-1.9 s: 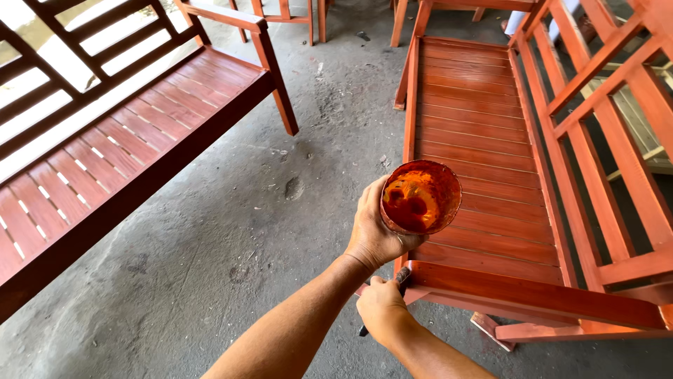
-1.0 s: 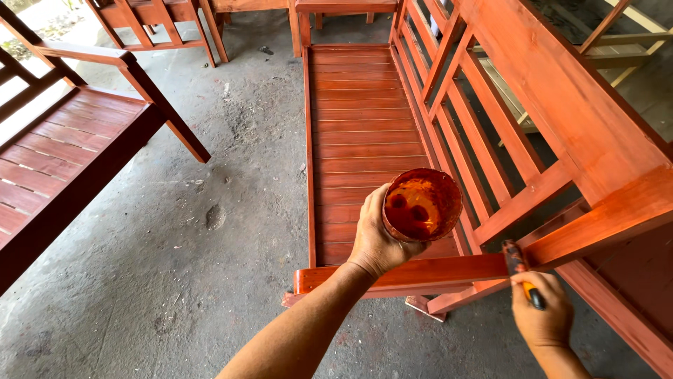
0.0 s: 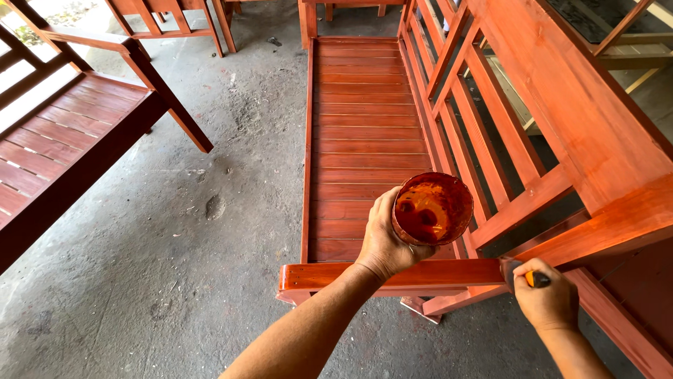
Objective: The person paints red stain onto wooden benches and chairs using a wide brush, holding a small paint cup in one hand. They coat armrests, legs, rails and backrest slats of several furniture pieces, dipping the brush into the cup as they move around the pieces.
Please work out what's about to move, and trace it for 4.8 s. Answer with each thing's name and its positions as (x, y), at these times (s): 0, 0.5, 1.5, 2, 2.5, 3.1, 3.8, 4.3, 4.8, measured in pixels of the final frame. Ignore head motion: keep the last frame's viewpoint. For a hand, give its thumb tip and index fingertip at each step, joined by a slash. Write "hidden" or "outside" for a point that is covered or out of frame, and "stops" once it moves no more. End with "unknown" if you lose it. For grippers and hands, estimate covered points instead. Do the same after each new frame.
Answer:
red-stained paint cup: (432, 210) (415, 208) (337, 216) (447, 260) (506, 244) (492, 247) (428, 318) (389, 304) (378, 290)
wide paintbrush with yellow and black handle: (519, 276) (529, 266) (344, 293) (502, 273) (648, 211) outside (441, 318) (401, 313) (398, 299)
left hand: (434, 249)/(407, 186) (420, 247)/(391, 184) (343, 253)/(314, 193) (451, 293)/(423, 232) (514, 286)/(471, 213) (501, 287)/(464, 218) (437, 354)/(413, 285) (399, 334)/(402, 285) (385, 316)/(381, 271)
right hand: (520, 271)/(522, 271) (527, 264)/(530, 262) (341, 293)/(343, 296) (500, 282)/(498, 277) (642, 223)/(644, 217) (670, 224)/outside (450, 326)/(447, 327) (406, 319)/(406, 321) (403, 307)/(397, 306)

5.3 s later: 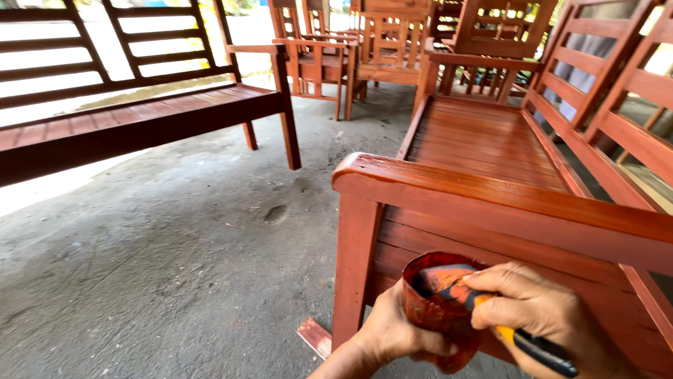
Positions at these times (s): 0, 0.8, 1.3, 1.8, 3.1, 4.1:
red-stained paint cup: (440, 305) (378, 291) (424, 303) (511, 327) (307, 263) (298, 251)
wide paintbrush with yellow and black handle: (478, 305) (447, 241) (595, 282) outside (356, 250) (390, 268)
left hand: (455, 350)/(448, 281) (373, 332)/(380, 263) (420, 352)/(425, 274) outside/(509, 295) (316, 302)/(307, 248) (314, 286)/(281, 236)
right hand: (487, 323)/(480, 320) (448, 254)/(460, 251) (586, 289)/(605, 302) outside (365, 277)/(352, 271) (396, 284)/(392, 283)

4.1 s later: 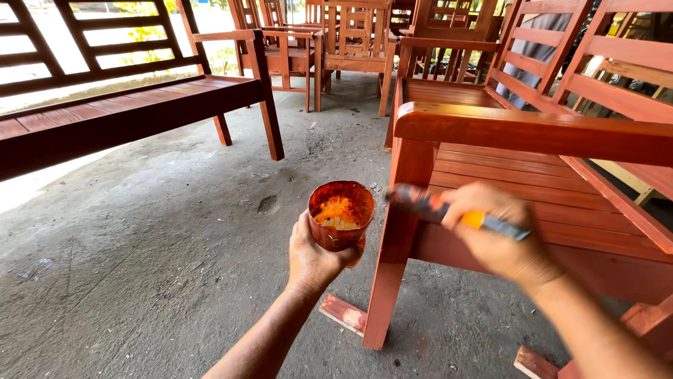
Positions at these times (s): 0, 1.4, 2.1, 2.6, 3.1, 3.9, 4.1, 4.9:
red-stained paint cup: (341, 215) (348, 257) (343, 280) (339, 284) (320, 291) (349, 279) (347, 282) (354, 296)
wide paintbrush with yellow and black handle: (447, 210) (429, 264) (391, 325) (390, 337) (375, 360) (470, 228) (435, 284) (423, 326)
left hand: (362, 245)/(320, 203) (370, 284)/(322, 244) (361, 310)/(315, 275) (357, 311)/(312, 279) (341, 317)/(291, 286) (370, 307)/(325, 271) (367, 311)/(321, 275) (372, 329)/(333, 285)
right hand: (452, 224)/(453, 221) (431, 273)/(433, 269) (397, 329)/(394, 328) (399, 343)/(393, 342) (373, 362)/(371, 362) (466, 239)/(475, 239) (438, 301)/(442, 295) (413, 316)/(421, 319)

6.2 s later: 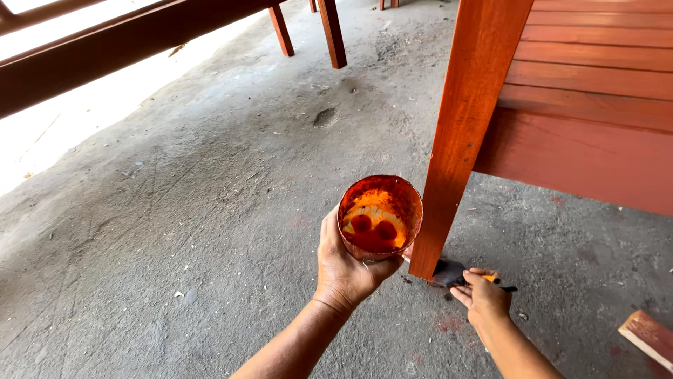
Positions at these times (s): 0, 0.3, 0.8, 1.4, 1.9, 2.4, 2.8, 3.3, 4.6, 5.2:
red-stained paint cup: (380, 217) (405, 211) (414, 171) (419, 151) (433, 140) (426, 140) (436, 128) (442, 143) (514, 184) (415, 187)
wide paintbrush with yellow and black handle: (470, 277) (498, 247) (526, 190) (593, 125) (665, 94) (664, 79) (663, 43) (580, 103) outside (534, 194)
left hand: (399, 255)/(353, 200) (419, 254)/(374, 193) (433, 215)/(383, 152) (436, 197)/(382, 125) (453, 188)/(398, 112) (444, 187)/(391, 110) (461, 175)/(398, 99) (463, 196)/(399, 113) (528, 239)/(479, 153) (432, 233)/(387, 161)
right hand: (458, 259)/(468, 258) (485, 233)/(498, 231) (512, 185)/(523, 182) (581, 118)/(601, 110) outside outside (653, 36)/outside (562, 98)/(576, 96) outside (518, 205)/(534, 206)

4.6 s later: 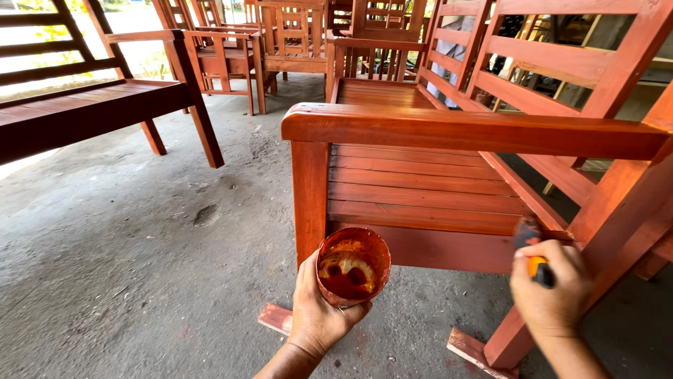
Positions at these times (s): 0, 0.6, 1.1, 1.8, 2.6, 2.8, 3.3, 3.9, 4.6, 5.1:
red-stained paint cup: (352, 266) (291, 280) (350, 271) (355, 267) (383, 270) (386, 272) (359, 274) (351, 275) (281, 285) (304, 281)
wide paintbrush with yellow and black handle: (532, 253) (366, 270) (539, 282) (470, 287) (532, 315) (552, 319) (438, 298) (578, 304) (358, 285) (365, 285)
left hand: (367, 302)/(328, 249) (308, 314)/(266, 264) (363, 306)/(325, 250) (371, 303)/(332, 248) (400, 309)/(359, 251) (402, 312)/(363, 253) (376, 312)/(333, 255) (370, 313)/(327, 258) (305, 318)/(261, 275) (324, 318)/(282, 268)
right hand: (524, 253)/(529, 257) (359, 279)/(366, 278) (533, 285)/(541, 291) (465, 304)/(471, 302) (516, 326)/(522, 324) (535, 327)/(545, 329) (423, 305)/(430, 306) (557, 307)/(565, 316) (349, 294)/(359, 294) (359, 298)/(365, 297)

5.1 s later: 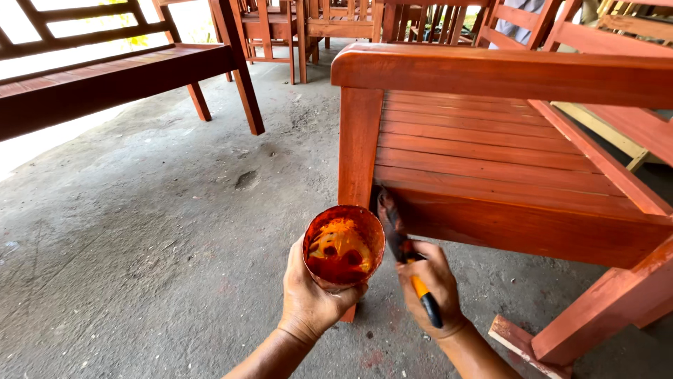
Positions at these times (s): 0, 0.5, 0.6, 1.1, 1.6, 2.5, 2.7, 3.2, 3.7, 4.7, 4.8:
red-stained paint cup: (343, 246) (335, 240) (332, 243) (343, 241) (358, 232) (342, 233) (343, 230) (333, 229) (347, 222) (343, 228) (352, 229)
wide paintbrush with yellow and black handle: (407, 257) (454, 277) (423, 270) (436, 288) (521, 282) (418, 272) (491, 280) (453, 254) (496, 250) (499, 266) (571, 281)
left hand: (363, 286)/(322, 231) (359, 276)/(317, 227) (357, 275)/(315, 230) (364, 280)/(322, 225) (379, 272)/(334, 217) (366, 272)/(320, 218) (367, 270)/(320, 213) (356, 266)/(311, 215) (371, 260)/(324, 205) (367, 266)/(322, 212) (376, 268)/(333, 214)
right hand: (400, 270)/(406, 269) (442, 284)/(450, 286) (413, 283)/(418, 282) (423, 297)/(431, 297) (512, 289)/(522, 291) (411, 285)/(416, 281) (479, 286)/(484, 285) (443, 256)/(451, 257) (489, 256)/(496, 261) (493, 277)/(499, 276) (561, 289)/(569, 292)

